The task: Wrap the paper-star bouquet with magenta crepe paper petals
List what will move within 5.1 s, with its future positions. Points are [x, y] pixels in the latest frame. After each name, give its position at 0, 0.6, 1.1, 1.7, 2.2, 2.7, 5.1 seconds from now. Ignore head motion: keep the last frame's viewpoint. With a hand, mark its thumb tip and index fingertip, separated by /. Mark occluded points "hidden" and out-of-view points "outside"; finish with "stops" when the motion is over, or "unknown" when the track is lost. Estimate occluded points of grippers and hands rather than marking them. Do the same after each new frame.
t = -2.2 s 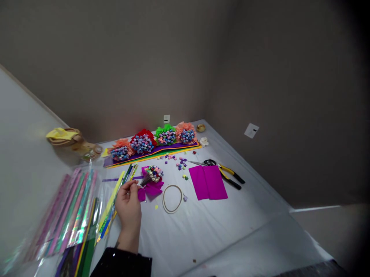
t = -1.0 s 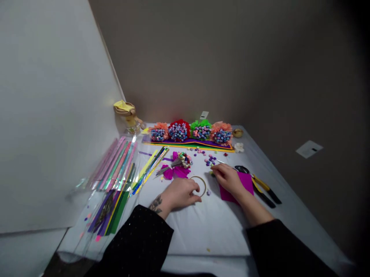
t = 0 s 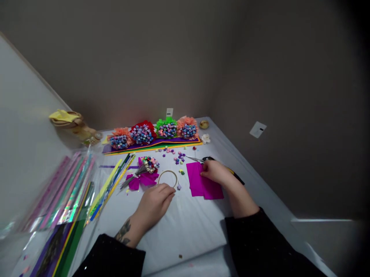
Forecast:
long magenta crepe paper strip: [212, 185] [178, 191] [168, 195] [173, 190] [174, 178] [173, 175] [151, 242]
left hand: [172, 195]/[177, 194] [180, 190]/[178, 177] [170, 186]/[166, 184] [173, 190]/[172, 179] [164, 185]/[160, 171] [148, 178]/[149, 167] unknown
right hand: [203, 174]/[205, 173] [185, 179]/[190, 176] [180, 187]/[184, 186] [186, 174]/[184, 168] [196, 164]/[195, 159] [206, 157]/[207, 152] [222, 154]/[226, 152]

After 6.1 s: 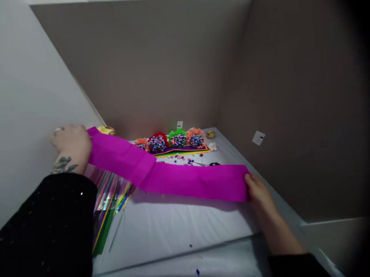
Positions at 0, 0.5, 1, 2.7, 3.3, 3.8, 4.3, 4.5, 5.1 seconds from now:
long magenta crepe paper strip: [165, 177] [180, 204] [214, 214] [209, 230] [179, 224] [176, 241] [178, 244] [175, 245] [176, 247]
left hand: [99, 131]/[90, 130] [204, 179]/[203, 176] [179, 237]/[185, 218] [195, 223]/[195, 222] [182, 204]/[186, 186] [204, 215]/[201, 220] [205, 224]/[209, 221] [206, 223]/[209, 220] [210, 220]/[211, 225]
right hand: [244, 174]/[241, 176] [206, 187]/[207, 184] [269, 159]/[266, 152] [213, 168]/[213, 164] [202, 209]/[198, 200] [197, 238]/[192, 215] [196, 236]/[195, 226] [192, 242]/[190, 223] [193, 243]/[190, 232]

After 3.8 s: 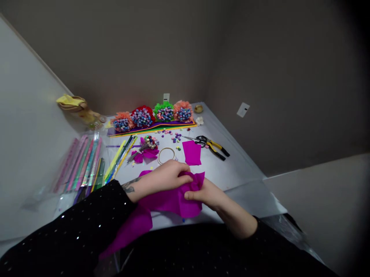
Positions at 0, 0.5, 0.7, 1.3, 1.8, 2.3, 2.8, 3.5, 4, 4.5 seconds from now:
long magenta crepe paper strip: [165, 202] [166, 204] [163, 205] [164, 207] [165, 206] [162, 211] [164, 214] [165, 217] [169, 216] [163, 218]
left hand: [190, 179]/[187, 183] [190, 185]/[194, 183] [191, 185]/[194, 183] [195, 182]/[196, 186] [196, 180]/[198, 179] [188, 191]/[184, 188] [188, 182]/[189, 187] [190, 181]/[193, 182] [189, 188]/[190, 191] [189, 191]/[189, 182]
right hand: [183, 197]/[179, 181] [182, 196]/[181, 189] [179, 201]/[177, 187] [179, 202]/[177, 194] [182, 201]/[177, 189] [184, 199]/[183, 194] [181, 207]/[180, 196] stops

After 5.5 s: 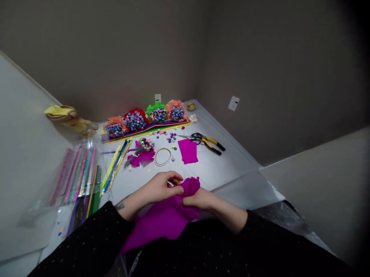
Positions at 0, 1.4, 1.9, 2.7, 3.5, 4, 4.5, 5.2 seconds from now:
long magenta crepe paper strip: [166, 215] [163, 216] [161, 214] [165, 214] [167, 215] [183, 175] [177, 184] [181, 195]
left hand: [183, 188]/[184, 183] [183, 188]/[184, 192] [179, 186]/[181, 189] [184, 185]/[185, 184] [182, 190]/[186, 192] [157, 189]/[162, 189] [177, 177]/[178, 164] [192, 168]/[196, 168]
right hand: [183, 203]/[179, 198] [174, 213]/[171, 198] [177, 207]/[176, 196] [178, 210]/[174, 200] [178, 206]/[175, 205] [196, 167]/[199, 164] [189, 176]/[189, 169] [190, 184]/[192, 179]

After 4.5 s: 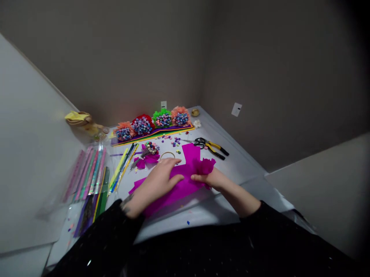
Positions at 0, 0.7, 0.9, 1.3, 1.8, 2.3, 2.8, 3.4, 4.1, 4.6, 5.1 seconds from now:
long magenta crepe paper strip: [180, 185] [184, 196] [178, 170] [184, 163] [190, 160] [195, 194] [189, 208] [186, 211] [185, 210] [187, 208] [187, 207]
left hand: [181, 178]/[181, 167] [195, 170]/[199, 170] [200, 185]/[199, 187] [200, 178]/[197, 180] [201, 179]/[197, 175] [190, 192]/[198, 187] [203, 183]/[205, 187] [202, 182]/[201, 189] [200, 187]/[200, 188] [197, 188]/[198, 183] [197, 185]/[199, 186]
right hand: [192, 178]/[192, 171] [194, 186]/[195, 182] [196, 171]/[198, 171] [196, 167]/[195, 166] [201, 162]/[201, 160] unknown

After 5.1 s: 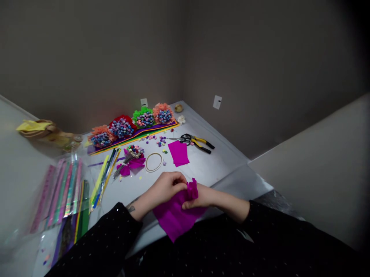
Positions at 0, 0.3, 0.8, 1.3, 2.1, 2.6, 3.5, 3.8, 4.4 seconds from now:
long magenta crepe paper strip: [177, 212] [179, 212] [182, 213] [186, 196] [188, 192] [188, 190] [187, 190] [187, 188] [197, 168]
left hand: [185, 187]/[187, 187] [185, 196]/[181, 194] [187, 189]/[186, 187] [185, 191]/[184, 193] [184, 185]/[183, 191] [183, 191]/[180, 190] [183, 197]/[184, 189] [180, 196]/[181, 191] [183, 184]/[183, 185]

